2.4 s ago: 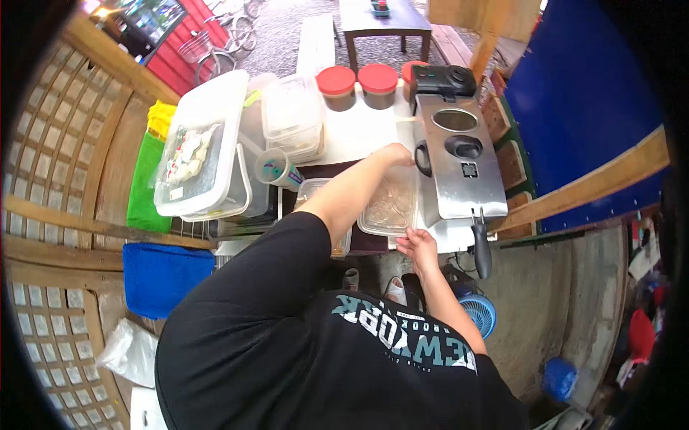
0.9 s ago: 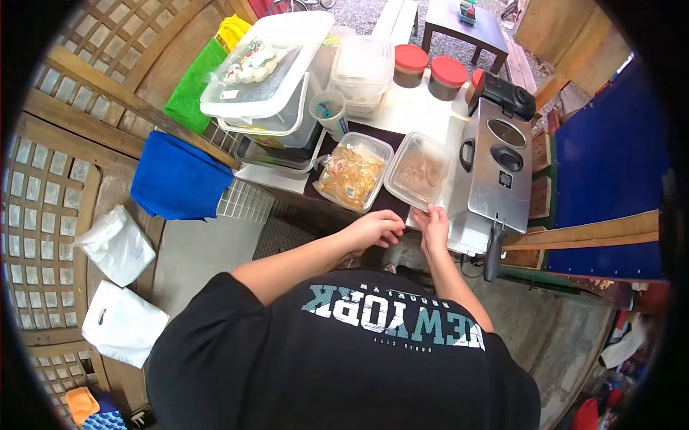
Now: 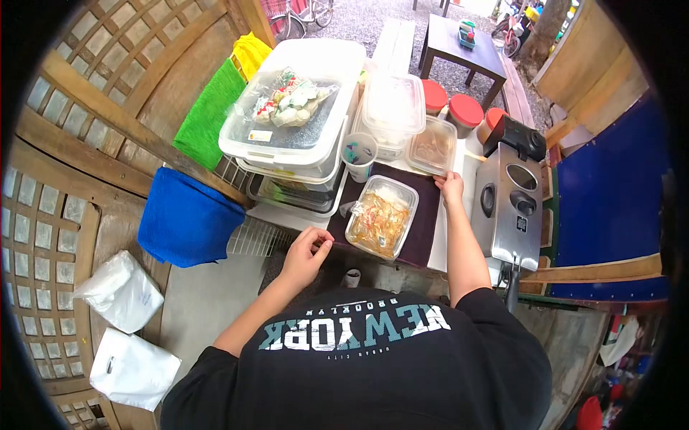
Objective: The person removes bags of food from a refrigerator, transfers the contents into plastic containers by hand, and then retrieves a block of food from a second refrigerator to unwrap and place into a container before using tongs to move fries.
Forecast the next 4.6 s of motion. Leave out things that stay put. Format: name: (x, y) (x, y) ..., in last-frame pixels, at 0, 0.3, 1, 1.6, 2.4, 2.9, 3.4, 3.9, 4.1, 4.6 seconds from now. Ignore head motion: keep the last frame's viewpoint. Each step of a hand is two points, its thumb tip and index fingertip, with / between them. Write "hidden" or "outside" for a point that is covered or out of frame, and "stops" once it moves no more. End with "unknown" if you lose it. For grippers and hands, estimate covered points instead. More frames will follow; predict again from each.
clear rectangular plastic container: (392, 113) (392, 113) (437, 160) (443, 236) (446, 237) (446, 233) (441, 241) stops
clear rectangular container lid: (394, 103) (394, 103) (440, 155) (446, 235) (453, 237) (459, 235) (463, 232) (481, 244) (476, 244) (478, 239)
left hand: (330, 244)/(329, 241) (332, 238)/(332, 234) (369, 234)/(341, 215) (442, 211)/(432, 184) (447, 214)/(437, 180) (455, 184)/(440, 177) (454, 182)/(442, 181) (431, 221)/(431, 217) (418, 227)/(421, 223) (269, 101)/(237, 85)
right hand: (449, 169)/(443, 171) (449, 156)/(451, 166) (463, 198)/(459, 197) (454, 266)/(453, 269) (451, 257)/(455, 273) (450, 257)/(457, 259) (428, 259)/(452, 233) (458, 267)/(473, 259) (448, 274)/(464, 270) (423, 294)/(428, 292)

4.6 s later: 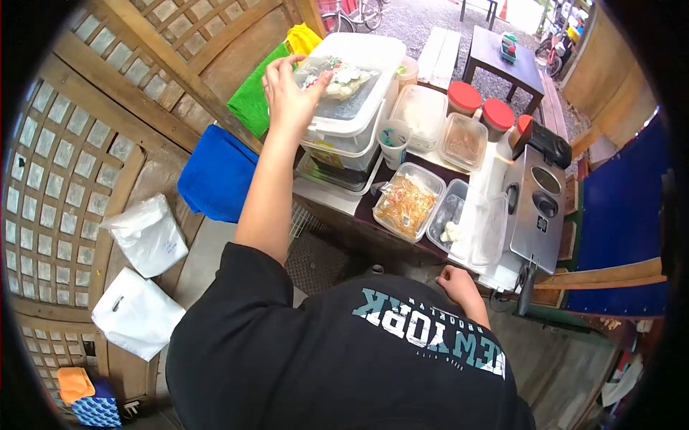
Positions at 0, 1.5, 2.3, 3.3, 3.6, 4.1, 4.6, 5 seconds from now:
clear bag with red CHICKEN print: (337, 82) (450, 228) (474, 223) (476, 212) (462, 209) (466, 196) (457, 217) (460, 213)
left hand: (318, 72)/(293, 57) (507, 194)/(495, 193) (464, 167)/(451, 169) (477, 234)/(479, 217) (467, 218)/(468, 206) (472, 207)/(466, 195) (464, 214)/(463, 213) (468, 210)/(467, 209)
right hand: (439, 280)/(445, 279) (507, 207)/(491, 206) (529, 221)/(524, 225) (524, 200)/(510, 201) (476, 219)/(473, 213) (473, 209)/(483, 209) (467, 216)/(463, 220) (475, 211)/(471, 218)

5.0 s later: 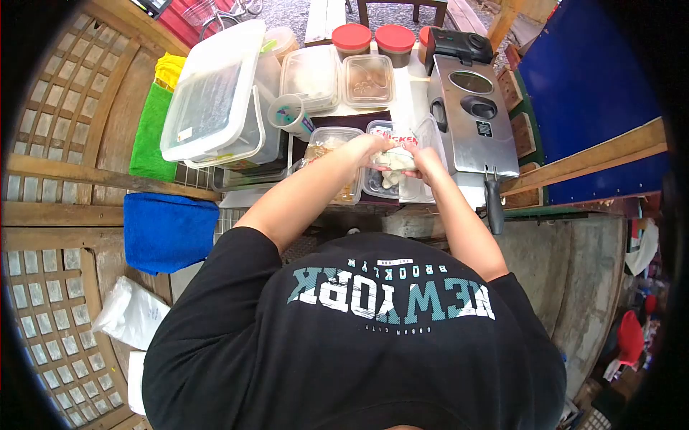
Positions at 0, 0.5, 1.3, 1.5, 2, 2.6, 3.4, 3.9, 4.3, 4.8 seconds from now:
clear bag with red CHICKEN print: (394, 153) (393, 154) (397, 154) (388, 152) (382, 141) (376, 140) (378, 140) (393, 137) (379, 129) (376, 141)
left hand: (395, 148)/(395, 146) (396, 149)/(395, 148) (393, 139)/(393, 146) (391, 137)/(387, 149) (353, 139)/(345, 137) (352, 156)/(352, 150) (372, 149)/(368, 133) (388, 137)/(385, 128) (356, 128)/(354, 124) (377, 202)/(376, 199)
right hand: (403, 145)/(403, 154) (399, 151)/(399, 153) (407, 170)/(410, 142) (403, 161)/(396, 145) (402, 143)/(394, 131) (392, 140)/(397, 131) (391, 134)/(393, 129) (402, 142)/(401, 133) (401, 135)/(396, 125) (387, 153)/(381, 144)

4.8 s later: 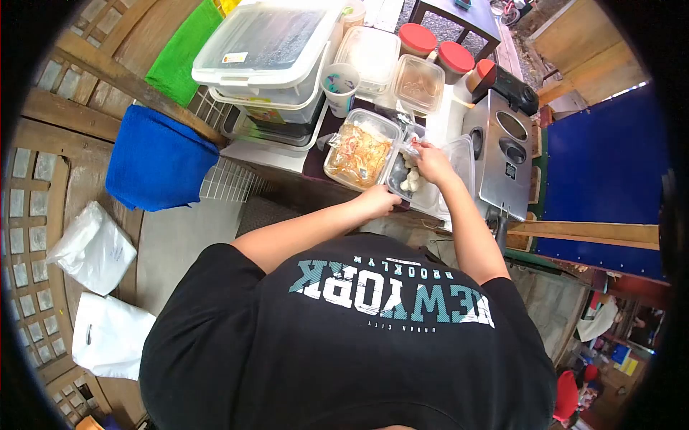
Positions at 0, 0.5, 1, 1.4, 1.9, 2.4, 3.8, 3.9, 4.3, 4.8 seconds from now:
clear bag with red CHICKEN print: (411, 143) (409, 147) (413, 137) (422, 136) (414, 137) (427, 137) (438, 153) (432, 165) (445, 149) (426, 145)
right hand: (419, 159)/(414, 147) (417, 162)/(414, 148) (416, 158)/(419, 149) (417, 153)/(428, 147) (412, 163)/(419, 151) (427, 150)/(435, 142) (440, 167)/(447, 163) (434, 179)/(440, 176) (447, 151)/(451, 148) (428, 153)/(426, 144)

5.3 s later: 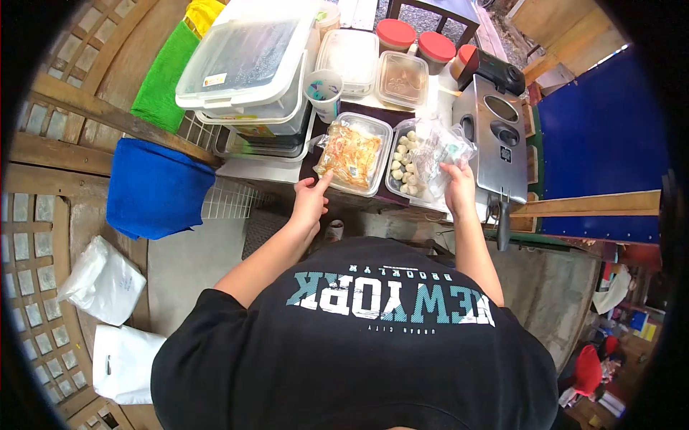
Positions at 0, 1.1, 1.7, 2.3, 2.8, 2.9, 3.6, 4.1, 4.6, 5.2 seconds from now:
clear bag with red CHICKEN print: (438, 150) (352, 142) (367, 176) (478, 206) (466, 398) (461, 408) outside (446, 422) (438, 403) (438, 403)
orange-stained clear plastic bag: (349, 155) (348, 160) (357, 144) (517, 170) (490, 398) (484, 406) outside (449, 418) (442, 401) (442, 401)
left hand: (331, 172)/(316, 181) (363, 159)/(358, 148) (352, 164)/(338, 135) (494, 206)/(519, 152) (479, 417)/(502, 410) (474, 425)/(493, 420) outside outside/(464, 425) (460, 396)/(461, 392) (517, 360)/(518, 355)
right hand: (444, 165)/(445, 148) (365, 153)/(377, 130) (448, 216)/(444, 215) (395, 358)/(394, 359) (356, 411)/(354, 410) (365, 421)/(362, 420) outside (458, 429)/(457, 429) (445, 407)/(442, 409) (420, 425)/(418, 426)

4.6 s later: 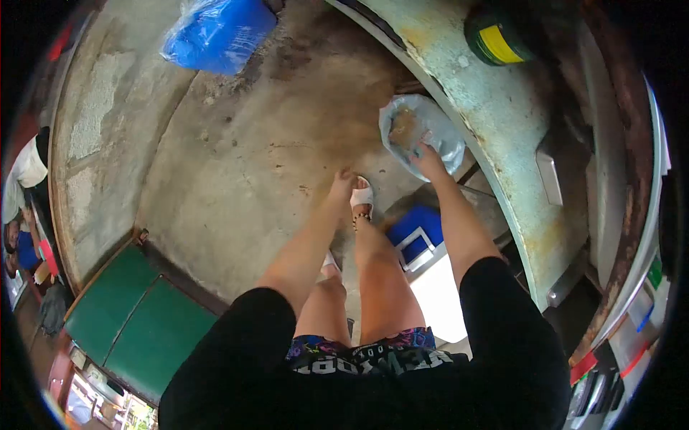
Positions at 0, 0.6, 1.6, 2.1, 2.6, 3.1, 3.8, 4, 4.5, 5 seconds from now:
left hand: (357, 177)/(349, 167) (219, 348)/(213, 338) (403, 426)/(404, 422) outside outside outside outside outside outside outside
right hand: (411, 159)/(419, 142) (470, 311)/(474, 303) outside outside outside outside outside stops

